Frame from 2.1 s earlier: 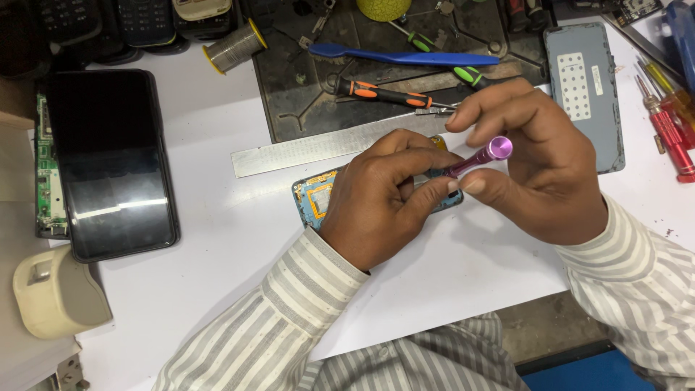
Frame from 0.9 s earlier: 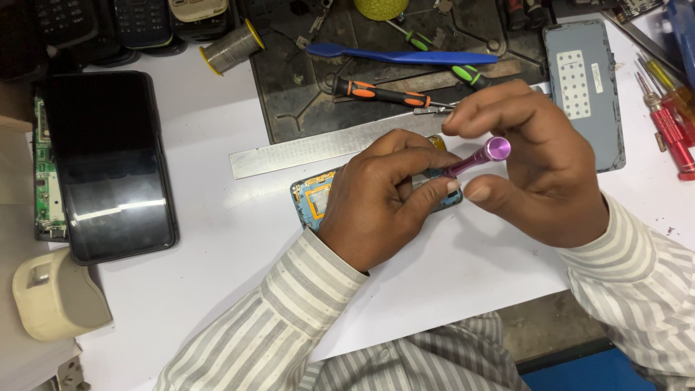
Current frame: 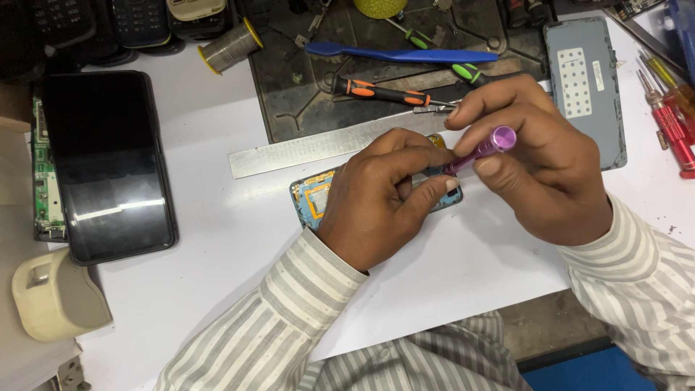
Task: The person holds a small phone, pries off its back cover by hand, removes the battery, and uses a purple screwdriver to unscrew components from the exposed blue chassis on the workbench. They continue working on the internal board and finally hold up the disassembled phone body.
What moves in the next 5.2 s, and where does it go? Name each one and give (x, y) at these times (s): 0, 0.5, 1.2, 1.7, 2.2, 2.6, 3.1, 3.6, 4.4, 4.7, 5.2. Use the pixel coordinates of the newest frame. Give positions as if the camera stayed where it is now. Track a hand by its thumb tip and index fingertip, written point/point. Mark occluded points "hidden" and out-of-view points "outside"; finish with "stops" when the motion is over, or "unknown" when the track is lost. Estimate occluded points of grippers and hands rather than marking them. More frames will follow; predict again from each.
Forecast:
purple screwdriver: (477, 154) (475, 153) (498, 147) (497, 151) (515, 152) (481, 166) (480, 164) (488, 140) (474, 158) (471, 158) (466, 157)
opened phone with blue chassis: (376, 188) (376, 188) (376, 190) (376, 189) (376, 189) (376, 189) (375, 188) (370, 187) (355, 189) stops
left hand: (451, 186)/(449, 163) (451, 191)/(449, 159) (422, 199)/(426, 154) (424, 199)/(428, 153) (423, 197)/(428, 150) (425, 190)/(431, 145) (425, 199)/(427, 153) (425, 216)/(421, 127) (453, 188)/(460, 161) (425, 190)/(440, 158) (273, 106)/(149, 48)
right hand: (472, 164)/(465, 147) (473, 163)/(461, 145) (507, 147)/(501, 129) (496, 156)/(504, 136) (506, 173)/(520, 145) (503, 166)/(540, 152) (499, 179)/(514, 154) (470, 154)/(474, 130) (474, 166)/(484, 139) (478, 159)/(460, 151) (474, 160)/(453, 156)

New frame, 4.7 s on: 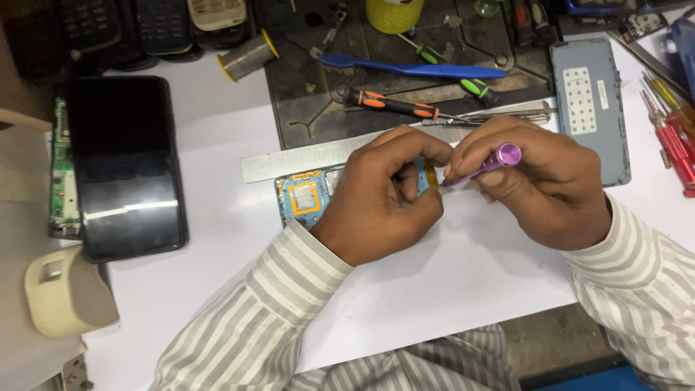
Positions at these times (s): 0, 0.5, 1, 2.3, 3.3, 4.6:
left hand: (431, 200)/(447, 170) (285, 114)/(170, 55) (334, 126)/(289, 67) (464, 193)/(464, 170) (457, 194)/(461, 172) (457, 195)/(459, 171)
right hand: (484, 172)/(467, 163) (481, 172)/(459, 168) (481, 172)/(459, 167) (483, 178)/(467, 167) (464, 188)/(475, 154) (469, 189)/(480, 149)

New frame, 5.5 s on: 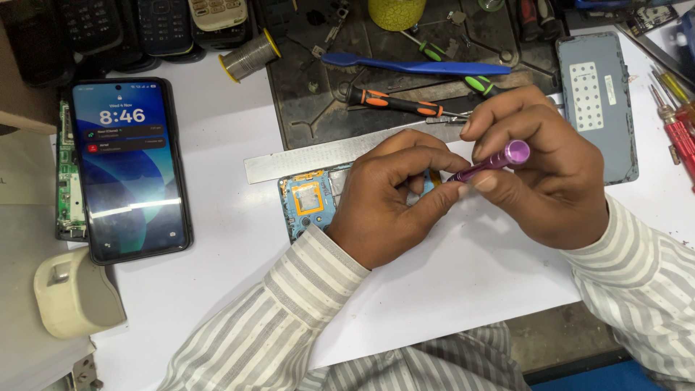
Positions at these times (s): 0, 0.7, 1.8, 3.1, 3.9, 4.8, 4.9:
purple screwdriver: (483, 166) (485, 161) (487, 159) (495, 130) (480, 121) (465, 132) (475, 127)
left hand: (463, 193)/(465, 168) (441, 185)/(452, 153) (411, 192)/(429, 158) (413, 180)/(402, 140) stops
right hand: (474, 178)/(481, 151) (485, 173)/(479, 154) (502, 157)/(481, 147) (501, 131)/(520, 108) (475, 119)/(523, 86) (486, 127)/(518, 81) (497, 118)/(531, 93)

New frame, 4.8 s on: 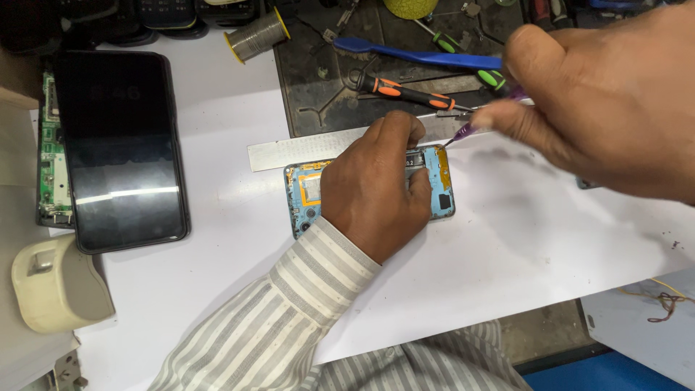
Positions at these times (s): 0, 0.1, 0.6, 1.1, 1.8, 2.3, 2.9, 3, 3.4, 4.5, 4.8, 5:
purple screwdriver: (472, 127) (482, 123) (469, 135) (480, 131) (471, 135) (484, 130) (473, 135) (479, 133) (493, 125) (478, 125) (480, 124) (481, 117)
right hand: (495, 123)/(528, 78) (506, 114)/(540, 91) (520, 133)/(490, 115) (510, 136)/(495, 115) (509, 132)/(493, 121) (503, 123)/(493, 92) (500, 136)/(512, 104) (500, 137)/(500, 113) (491, 143)/(493, 100) (500, 126)/(478, 109) (499, 126)/(481, 107) (504, 115)/(479, 88)

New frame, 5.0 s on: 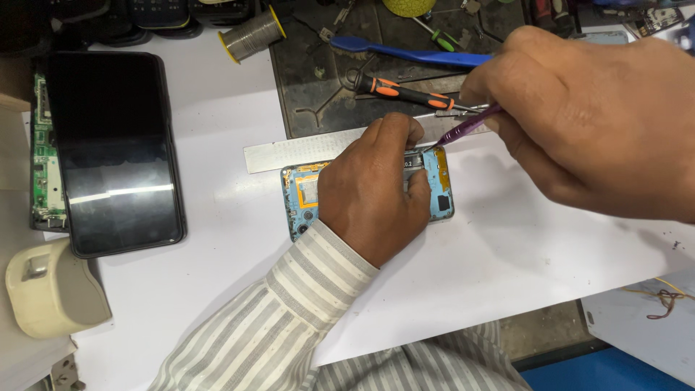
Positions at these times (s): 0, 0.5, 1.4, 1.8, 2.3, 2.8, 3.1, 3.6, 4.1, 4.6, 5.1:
purple screwdriver: (480, 117) (459, 135) (438, 144) (436, 142) (435, 140) (437, 143) (436, 141) (439, 140) (442, 138) stops
left hand: (418, 174)/(412, 134) (417, 174)/(412, 134) (417, 173)/(411, 132) (416, 172)/(410, 134) (431, 153)/(428, 135) (405, 169)/(402, 110) (395, 173)/(401, 104) (396, 175)/(402, 105) stops
right hand: (504, 115)/(478, 87) (485, 134)/(524, 116) (475, 150)/(534, 141) (496, 149)/(515, 141) (459, 143)/(439, 125) (468, 144)/(501, 110) (488, 151)/(478, 109) (510, 166)/(429, 125) (474, 136)/(520, 110) (481, 149)/(461, 123) (475, 140)/(472, 113)

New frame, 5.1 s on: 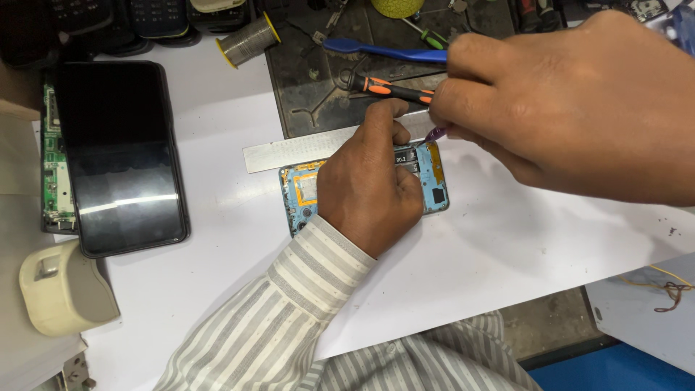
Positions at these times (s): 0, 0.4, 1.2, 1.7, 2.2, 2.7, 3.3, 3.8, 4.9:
purple screwdriver: (439, 131) hidden hidden (439, 134) (443, 133) (445, 128) (445, 130) (522, 113) (495, 151)
left hand: (397, 174)/(397, 105) (397, 173)/(398, 107) (396, 175)/(399, 106) (396, 175)/(398, 107) (396, 175)/(399, 106) (396, 175)/(398, 107) (396, 175)/(399, 106) (401, 179)/(402, 102) (375, 228)/(344, 175)
right hand: (468, 134)/(464, 108) (465, 136)/(495, 89) (469, 139)/(492, 100) (484, 135)/(456, 112) (471, 125)/(465, 114) (466, 124)/(466, 95) (476, 125)/(479, 101) (563, 118)/(558, 111) (517, 165)/(518, 160)

